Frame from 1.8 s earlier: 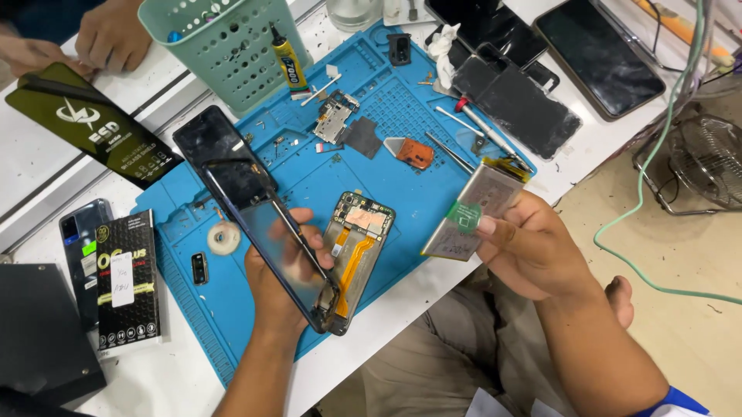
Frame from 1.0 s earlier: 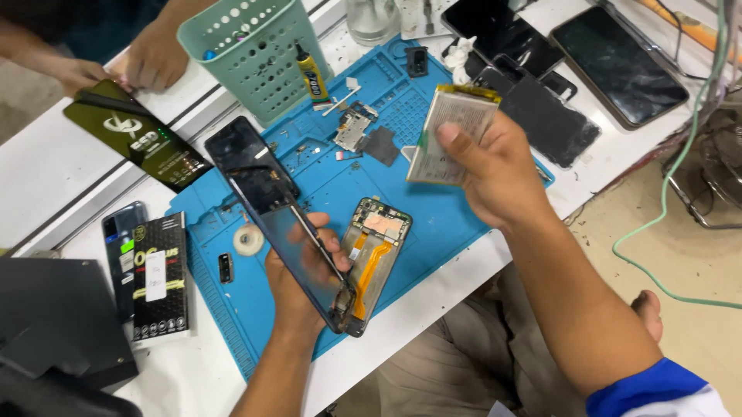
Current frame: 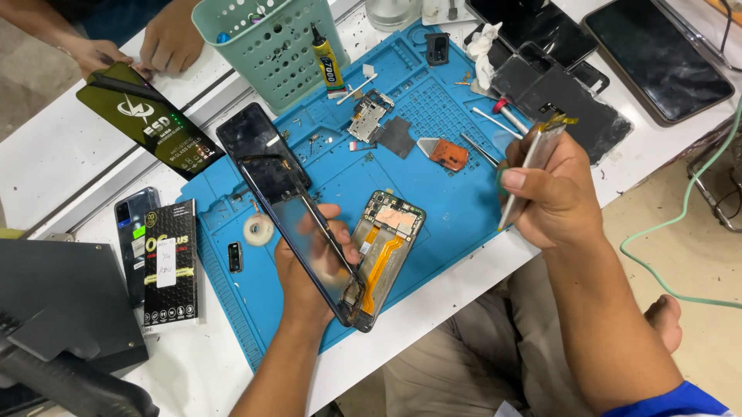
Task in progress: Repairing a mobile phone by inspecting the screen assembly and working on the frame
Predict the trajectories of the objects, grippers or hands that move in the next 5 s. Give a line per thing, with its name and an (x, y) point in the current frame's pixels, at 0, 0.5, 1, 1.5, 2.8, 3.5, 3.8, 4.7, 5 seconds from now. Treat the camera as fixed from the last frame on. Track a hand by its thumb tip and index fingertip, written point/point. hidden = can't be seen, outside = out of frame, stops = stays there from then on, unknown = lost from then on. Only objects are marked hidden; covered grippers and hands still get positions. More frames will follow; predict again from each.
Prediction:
black phone midframe with metal plate: (301, 235) (298, 236) (298, 237) (298, 235) (302, 236) (296, 233) (303, 235) (330, 214) (330, 214)
silver phone battery with yellow tape and green tab: (531, 171) (547, 149) (544, 155) (537, 161) (547, 137) (539, 144) (547, 172) (520, 179) (525, 181)
left hand: (320, 221)/(338, 207) (325, 221)/(336, 211) (328, 225)/(336, 211) (335, 228)/(335, 211) (329, 227)/(338, 210) (325, 224)/(335, 211) (324, 221)/(335, 210) (321, 232)/(334, 225) (320, 232)/(334, 226)
right hand: (501, 172)/(531, 161) (541, 156)/(534, 133) (535, 170)/(550, 118) (531, 176)/(534, 131) (530, 187)/(552, 107) (509, 187)/(542, 117) (536, 175)/(546, 159) (516, 173)/(503, 151) (517, 176)/(514, 150)

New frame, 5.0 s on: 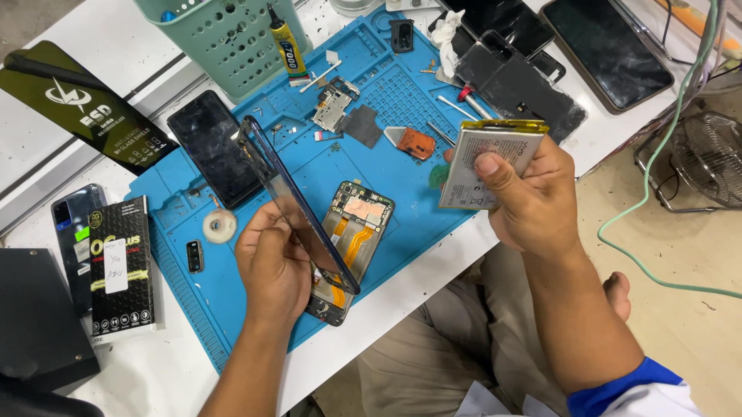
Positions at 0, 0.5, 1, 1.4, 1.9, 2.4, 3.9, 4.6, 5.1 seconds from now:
black phone midframe with metal plate: (296, 206) (302, 204) (304, 191) (307, 189) (307, 187) (314, 186) (344, 211) (340, 221) (340, 212)
silver phone battery with yellow tape and green tab: (492, 166) (647, 108) (604, 118) (622, 131) (581, 131) (577, 135) (550, 147) stops
left hand: (286, 225)/(300, 218) (286, 226)/(302, 209) (292, 223)/(304, 202) (291, 225)/(304, 205) (292, 220)/(303, 206) (299, 218)/(310, 201) (321, 238)/(340, 218) (321, 244)/(309, 262) (313, 240)/(326, 250)
right hand: (483, 161)/(480, 136) (603, 129)/(675, 80) (637, 119)/(660, 84) (666, 144)/(669, 91) (602, 159)/(605, 109) (596, 167)/(605, 106) (396, 267)/(390, 235) (392, 276)/(388, 246) (395, 267)/(385, 229)

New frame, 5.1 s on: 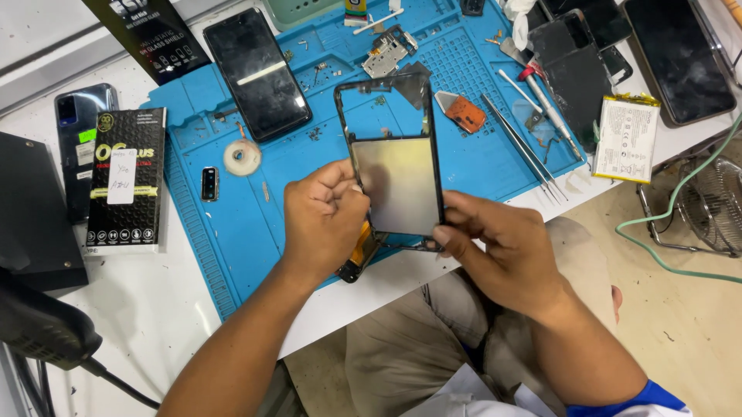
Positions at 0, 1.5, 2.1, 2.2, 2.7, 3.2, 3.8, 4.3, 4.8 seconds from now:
black phone midframe with metal plate: (391, 166) (385, 159) (389, 167) (389, 167) (385, 163) (364, 148) (379, 158) (384, 161) (372, 148)
left hand: (353, 191)/(367, 203) (414, 224)/(405, 248) (422, 233)/(413, 250) (425, 230)/(421, 243) (414, 227)/(404, 256) (394, 220)/(403, 229) (408, 223)/(416, 232) (415, 226)/(409, 246) (400, 215)/(416, 224)
right hand: (438, 234)/(435, 193) (440, 199)/(438, 204) (440, 199)/(447, 207) (440, 199)/(448, 209) (448, 201)/(452, 214) (452, 211)/(444, 219) (444, 200)/(446, 208) (445, 198)/(448, 207) (448, 213)/(448, 224)

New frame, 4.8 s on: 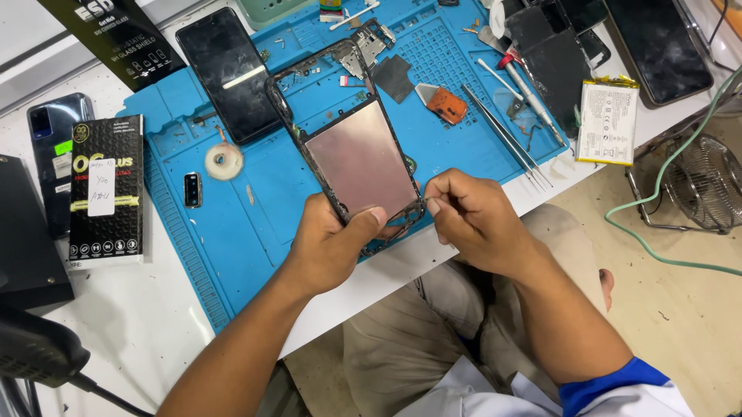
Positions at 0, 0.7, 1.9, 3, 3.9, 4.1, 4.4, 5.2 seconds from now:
black phone midframe with metal plate: (350, 144) (352, 147) (358, 158) (349, 152) (343, 142) (344, 142) (350, 145) (363, 159)
left hand: (383, 209)/(399, 218) (383, 211)/(383, 235) (388, 226)/(405, 222) (374, 218)/(391, 215) (373, 218)/(393, 199) (373, 215)/(395, 202) (379, 218)/(396, 205) (394, 222)/(382, 235)
right hand: (432, 205)/(432, 216) (424, 192)/(421, 199) (442, 219)/(443, 231) (495, 172)/(502, 174) (511, 275)/(532, 273) (554, 243)/(552, 228) (559, 219)/(577, 225) (431, 202)/(430, 206)

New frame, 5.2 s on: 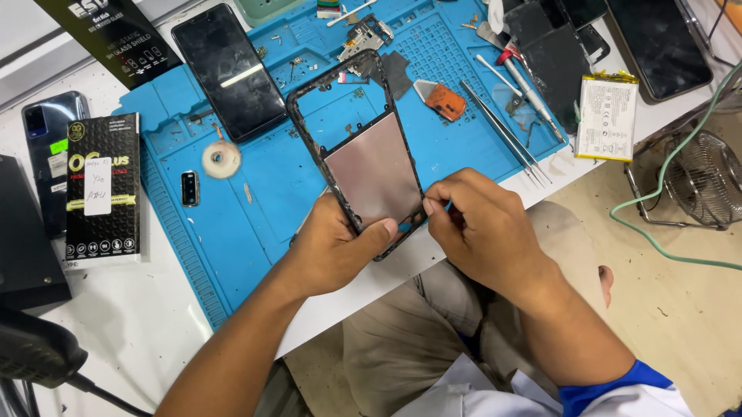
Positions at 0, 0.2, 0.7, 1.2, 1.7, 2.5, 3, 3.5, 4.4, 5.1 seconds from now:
left hand: (393, 219)/(381, 231) (395, 221)/(407, 219) (392, 220)/(399, 217) (390, 216)/(399, 223) (390, 216)/(395, 230) (400, 225)/(400, 230) (402, 228)/(400, 236) (387, 222)/(397, 217) (399, 219)/(405, 213) (406, 222)/(410, 208)
right hand: (429, 198)/(429, 202) (429, 193)/(430, 201) (428, 189)/(425, 201) (427, 194)/(427, 204) (424, 189)/(424, 198) (424, 193)/(424, 197) (424, 189)/(425, 196) (430, 197)/(420, 208) (428, 180)/(423, 190) (420, 179)/(420, 188)

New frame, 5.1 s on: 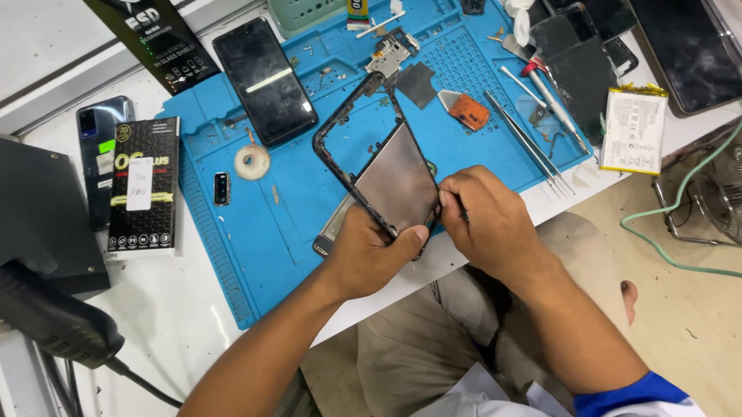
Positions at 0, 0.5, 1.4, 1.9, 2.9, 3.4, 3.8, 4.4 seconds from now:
black phone midframe with metal plate: (383, 164) (387, 167) (369, 157) (380, 162) (373, 171) (365, 168) (369, 170) (380, 177)
left hand: (428, 227)/(432, 214) (422, 230)/(426, 222) (430, 210)/(436, 190) (429, 215)/(443, 204) (421, 205)/(430, 178) (406, 205)/(422, 175) (412, 215)/(431, 181) (417, 221)/(433, 192)
right hand: (443, 186)/(443, 195) (449, 194)/(451, 198) (455, 200)/(448, 202) (449, 199)/(450, 205) (448, 204)/(449, 213) (481, 203)/(479, 212) (478, 258)/(501, 272) (451, 222)/(445, 213)

